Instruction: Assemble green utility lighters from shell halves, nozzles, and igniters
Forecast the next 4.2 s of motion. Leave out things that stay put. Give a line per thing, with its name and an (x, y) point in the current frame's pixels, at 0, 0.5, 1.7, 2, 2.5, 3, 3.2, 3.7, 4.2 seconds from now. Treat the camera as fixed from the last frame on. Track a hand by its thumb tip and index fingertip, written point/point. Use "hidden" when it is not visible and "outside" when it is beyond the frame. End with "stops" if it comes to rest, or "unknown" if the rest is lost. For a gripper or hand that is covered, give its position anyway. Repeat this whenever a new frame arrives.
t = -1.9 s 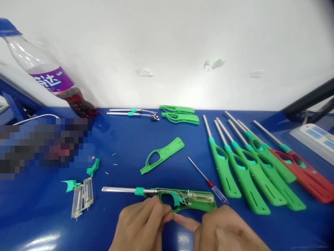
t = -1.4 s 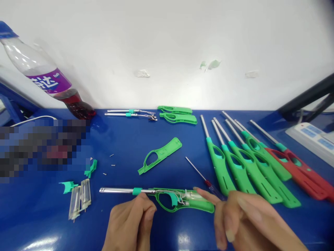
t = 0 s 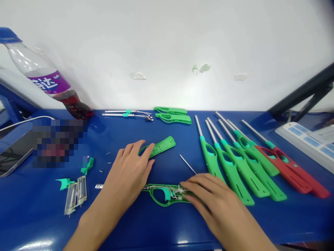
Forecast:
green lighter body with metal nozzle: (169, 194) (175, 191) (174, 190) (174, 190) (174, 191) (175, 190) (176, 190) (175, 190) (173, 192)
screwdriver with red and purple handle: (193, 171) (197, 174) (197, 174) (197, 174) (197, 174) (197, 174) (197, 174) (199, 172) (206, 169)
left hand: (149, 157)/(153, 145) (170, 193)/(178, 186) (172, 192)/(177, 184) (171, 193)/(176, 185) (172, 192)/(177, 186) (167, 193)/(178, 192) (166, 193)/(178, 194) (166, 195)/(176, 194) (145, 163)/(152, 153)
right hand: (189, 193)/(179, 185) (199, 193)/(184, 187) (202, 195)/(184, 185) (203, 194)/(185, 187) (199, 192)/(183, 186) (201, 192)/(183, 185) (199, 191)/(183, 186) (196, 193)/(185, 178) (216, 194)/(202, 185)

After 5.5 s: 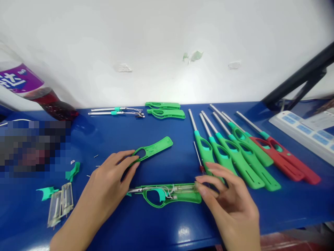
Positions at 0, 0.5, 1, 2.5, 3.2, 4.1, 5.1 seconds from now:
green lighter shell half: (151, 150) (151, 150) (151, 150) (151, 150) (151, 150) (152, 147) (172, 178)
left hand: (138, 163)/(139, 157) (138, 162)/(139, 157) (139, 165)/(143, 157) (186, 219)/(181, 222) (98, 227)/(97, 240) (148, 157)/(148, 145) (145, 186)/(158, 172)
right hand: (202, 185)/(209, 173) (208, 182)/(210, 179) (204, 184)/(210, 178) (210, 216)/(209, 196) outside/(250, 232) (225, 217)/(217, 221) (183, 194)/(176, 172)

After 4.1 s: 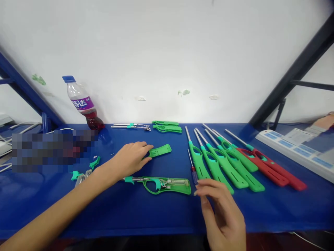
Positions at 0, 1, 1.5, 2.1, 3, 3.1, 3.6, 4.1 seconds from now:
green lighter shell half: (155, 152) (165, 166) (167, 181) (167, 184) stops
left hand: (151, 158)/(152, 148) (147, 164)/(156, 160) (139, 174)/(151, 172) (140, 179)/(150, 181) stops
right hand: (205, 196)/(198, 195) (172, 172)/(169, 159) (175, 189)/(176, 173) (173, 189)/(171, 176) (172, 189)/(169, 179) stops

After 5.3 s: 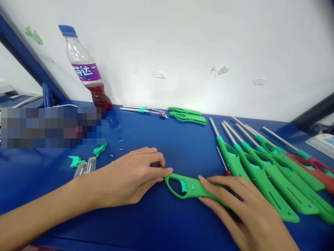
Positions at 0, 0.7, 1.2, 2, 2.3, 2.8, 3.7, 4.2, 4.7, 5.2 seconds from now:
green lighter body with metal nozzle: (184, 187) (184, 187) (184, 187) (183, 187) (184, 186) (184, 187) (189, 188) (192, 191) (195, 192) (196, 181)
green lighter shell half: (195, 188) (195, 187) (195, 187) (195, 188) (196, 187) (196, 189) (202, 192) (206, 196) (208, 197) (207, 187)
left hand: (160, 175)/(174, 177) (161, 175)/(176, 177) (160, 176)/(176, 177) (156, 179)/(174, 177) (142, 170)/(159, 164) (155, 177)/(152, 179) (163, 172)/(170, 167) (155, 169)/(176, 166) (163, 174)/(178, 167) (165, 176)/(185, 168)
right hand: (210, 198)/(199, 182) (209, 199)/(200, 182) (208, 198)/(201, 181) (208, 199)/(201, 182) (209, 198)/(202, 180) (208, 198)/(201, 181) (210, 209)/(205, 184) (216, 218)/(204, 182) (218, 212)/(201, 182) unknown

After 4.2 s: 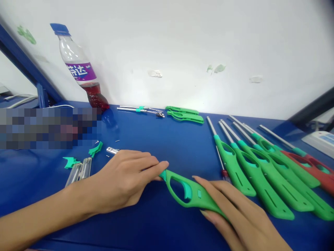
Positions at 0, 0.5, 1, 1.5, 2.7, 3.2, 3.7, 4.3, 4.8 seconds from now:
green lighter body with metal nozzle: (188, 191) (190, 192) (192, 181) (189, 181) (186, 183) (189, 184) (188, 176) (187, 166) (187, 166)
green lighter shell half: (201, 196) (204, 196) (203, 187) (199, 187) (197, 193) (198, 194) (193, 188) (188, 180) (188, 180)
screwdriver with red and purple handle: (224, 172) (224, 172) (224, 172) (224, 172) (224, 172) (224, 172) (224, 172) (225, 173) (241, 161)
left hand: (151, 169)/(172, 166) (159, 174)/(173, 167) (160, 176)/(181, 168) (152, 160)/(168, 162) (164, 174)/(179, 171) (149, 155)/(172, 152) (106, 158)/(110, 150) (106, 151)/(106, 158) (172, 188)/(177, 197)

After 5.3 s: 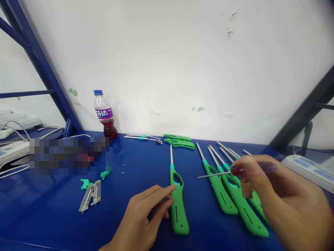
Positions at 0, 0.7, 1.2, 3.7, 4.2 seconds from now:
green lighter body with metal nozzle: (177, 185) (177, 185) (177, 185) hidden (167, 190)
green lighter shell half: (178, 198) (178, 198) (178, 198) hidden (172, 204)
screwdriver with red and purple handle: (234, 172) (205, 183) (206, 185) hidden hidden
left hand: (170, 199)/(181, 195) (177, 205)/(181, 209) (179, 204)/(182, 208) unknown
right hand: (240, 161)/(238, 172) (211, 164)/(208, 179) (211, 164)/(208, 179) unknown

